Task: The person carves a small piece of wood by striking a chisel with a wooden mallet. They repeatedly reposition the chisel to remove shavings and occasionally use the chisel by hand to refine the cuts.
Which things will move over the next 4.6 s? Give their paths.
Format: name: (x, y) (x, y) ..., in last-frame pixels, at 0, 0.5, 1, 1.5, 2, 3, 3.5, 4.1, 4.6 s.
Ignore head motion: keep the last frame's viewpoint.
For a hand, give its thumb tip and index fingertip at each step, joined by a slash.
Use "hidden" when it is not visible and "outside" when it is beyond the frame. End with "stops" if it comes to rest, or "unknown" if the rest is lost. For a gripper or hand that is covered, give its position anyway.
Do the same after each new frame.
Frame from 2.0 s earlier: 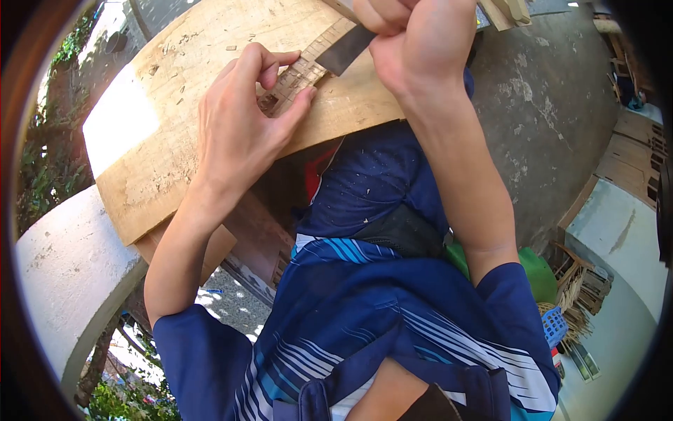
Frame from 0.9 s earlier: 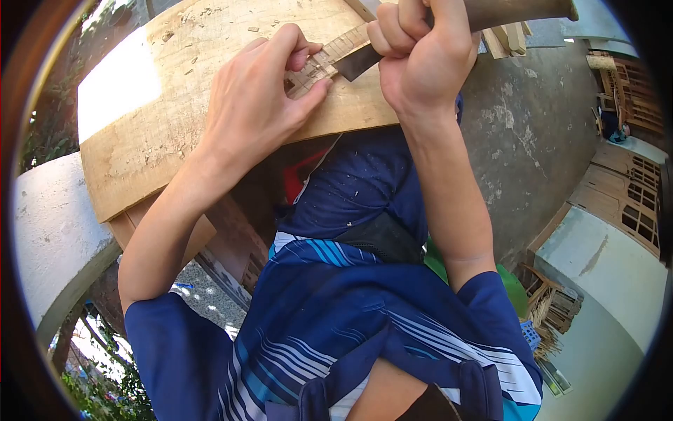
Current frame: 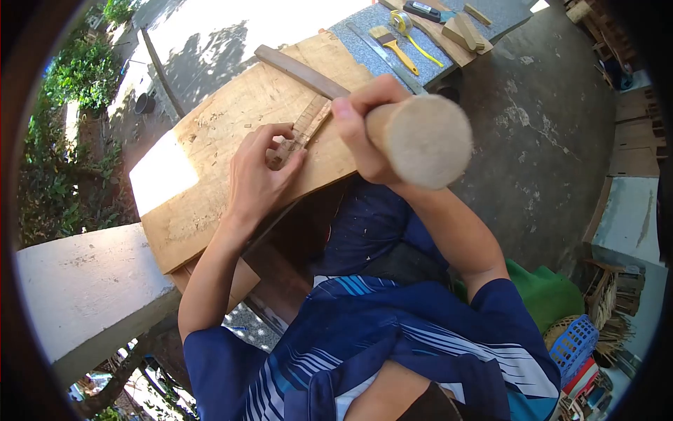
wooden-handled chisel: (405, 132) (380, 83) (295, 94) (252, 142) (278, 108) (292, 84) (448, 108) (453, 152) (476, 188)
small notched wood strip: (286, 145) (288, 150) (281, 155) (278, 163) (282, 160) (285, 152) (286, 134) (269, 149) (278, 149)
left hand: (300, 152)/(291, 135) (299, 160)/(299, 147) (296, 156)/(276, 135) (291, 158)/(273, 139) (293, 155)/(269, 147) (296, 157)/(285, 136) (292, 148)/(293, 137) (296, 141)/(290, 134) (295, 147)/(293, 139)
right hand: (328, 111)/(348, 118) (334, 75)/(334, 78) (248, 109)/(261, 107) (212, 149)/(217, 147) (247, 87)/(276, 97) (268, 105)/(285, 111) (394, 115)/(406, 127) (401, 154)/(414, 162) (425, 198)/(430, 201)

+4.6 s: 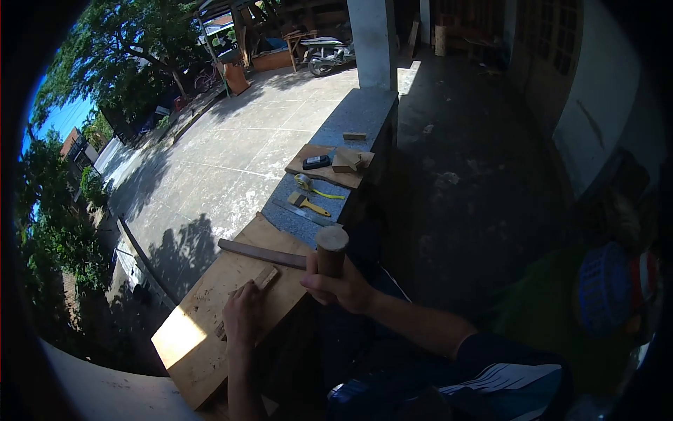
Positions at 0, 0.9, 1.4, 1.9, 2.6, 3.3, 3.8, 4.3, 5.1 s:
wooden-handled chisel: (330, 263) (328, 258) (323, 262) (322, 261) (310, 262) (305, 252) (226, 257) (210, 281) (201, 299)
left hand: (258, 295)/(255, 291) (255, 293)/(253, 290) (257, 293)/(250, 288) (256, 292)/(250, 289) (256, 291)/(251, 289) (257, 297)/(245, 288) stops
right hand: (300, 281)/(311, 283) (301, 277)/(314, 278) (297, 280)/(309, 280) (298, 278)/(313, 281) (292, 274)/(302, 275) (288, 264)/(299, 266) (210, 277)/(217, 271) (203, 300)/(209, 294) (199, 311)/(208, 306)

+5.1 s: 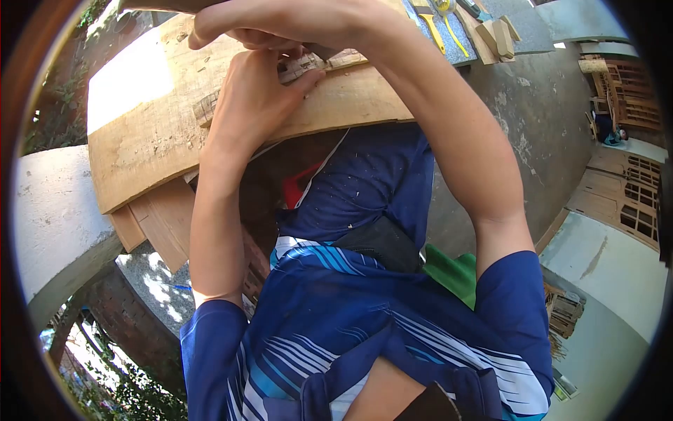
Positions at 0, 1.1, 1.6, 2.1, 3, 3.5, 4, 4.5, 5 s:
wooden-handled chisel: (226, 11) (329, 53) (349, 40) (333, 42) (333, 52) (362, 45) (391, 40) (421, 37) (512, 79)
left hand: (319, 70)/(294, 46) (319, 70)/(285, 61) (320, 68)/(278, 66) (319, 68)/(278, 68) (322, 68)/(284, 67) unknown
right hand: (197, 36)/(226, 34) outside/(250, 6) outside outside outside unknown

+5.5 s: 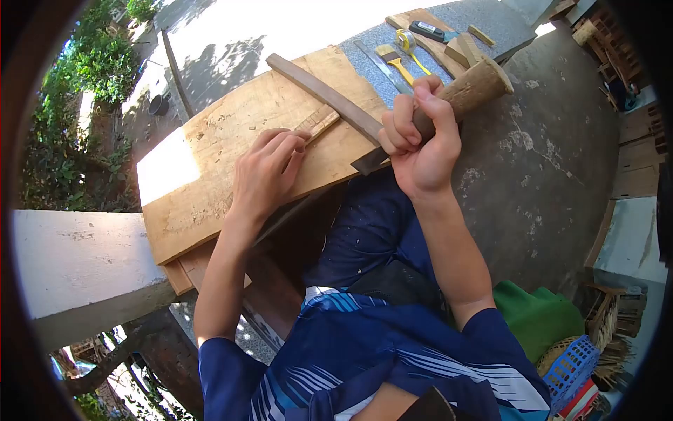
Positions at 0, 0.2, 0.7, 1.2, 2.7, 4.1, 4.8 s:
wooden-handled chisel: (436, 114) (446, 121) (367, 100) (331, 100) (346, 92) (345, 96) (340, 103)
small notched wood strip: (289, 144) (288, 149) (278, 157) stops
left hand: (303, 152)/(297, 150) (299, 153)/(292, 143) (295, 159)/(274, 136) (291, 158)/(273, 138) (294, 158)/(276, 142) (293, 159)/(277, 149) (294, 158)/(277, 149)
right hand: (422, 89)/(423, 102) (434, 97)/(430, 107) (333, 94)/(338, 100) (303, 96)/(307, 100) (326, 64)/(337, 88) (315, 73)/(326, 94) (313, 76)/(328, 98)

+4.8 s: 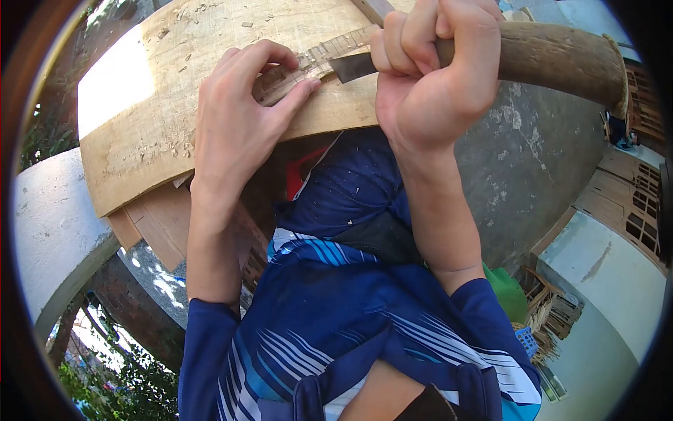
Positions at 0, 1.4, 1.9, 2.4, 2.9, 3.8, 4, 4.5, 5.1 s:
wooden-handled chisel: (478, 53) (465, 38) (466, 40) (465, 40) (467, 43) (584, 122) (586, 171) (563, 212) (548, 217)
small notched wood strip: (286, 77) (285, 79) (284, 79) (286, 76) (287, 78) (298, 70) (288, 71) (251, 74) (228, 86)
left hand: (313, 82)/(289, 62) (312, 83)/(287, 61) (312, 82)/(287, 61) (312, 82)/(288, 61) (311, 82)/(288, 62) (314, 82)/(312, 52) (312, 86)/(335, 59) (262, 70)/(272, 41) (243, 94)/(242, 66)
right hand: outside/(459, 32) outside/(464, 16) outside/(467, 16) outside/(462, 23) outside/(447, 27) (530, 58)/(537, 83) (591, 131)/(582, 151) (564, 184)/(557, 196) (556, 205)/(543, 203)

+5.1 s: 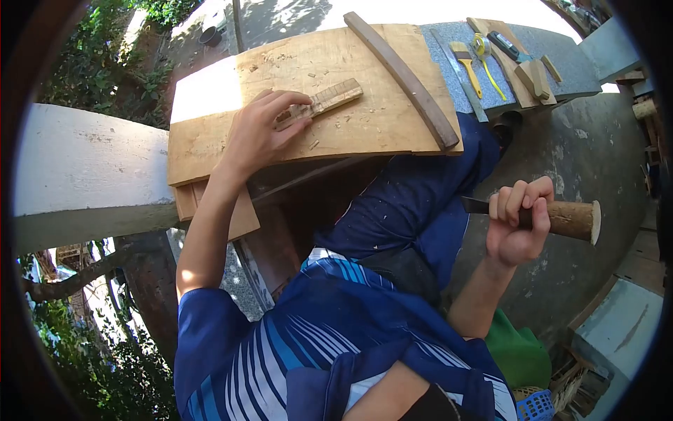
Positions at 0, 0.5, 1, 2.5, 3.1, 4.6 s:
wooden-handled chisel: (534, 214) (501, 177) (366, 58) (314, 60) (370, 61) (332, 53)
left hand: (303, 119)/(305, 100) (311, 123)/(304, 97) (311, 122)/(298, 90) (306, 122)/(298, 110) (308, 124)/(303, 113) (307, 123)/(288, 125)
right hand: (537, 198)/(529, 203) (524, 162)/(505, 168) (355, 31)/(349, 54) (287, 52)/(297, 61) (361, 31)/(369, 55) (307, 39)/(319, 54)

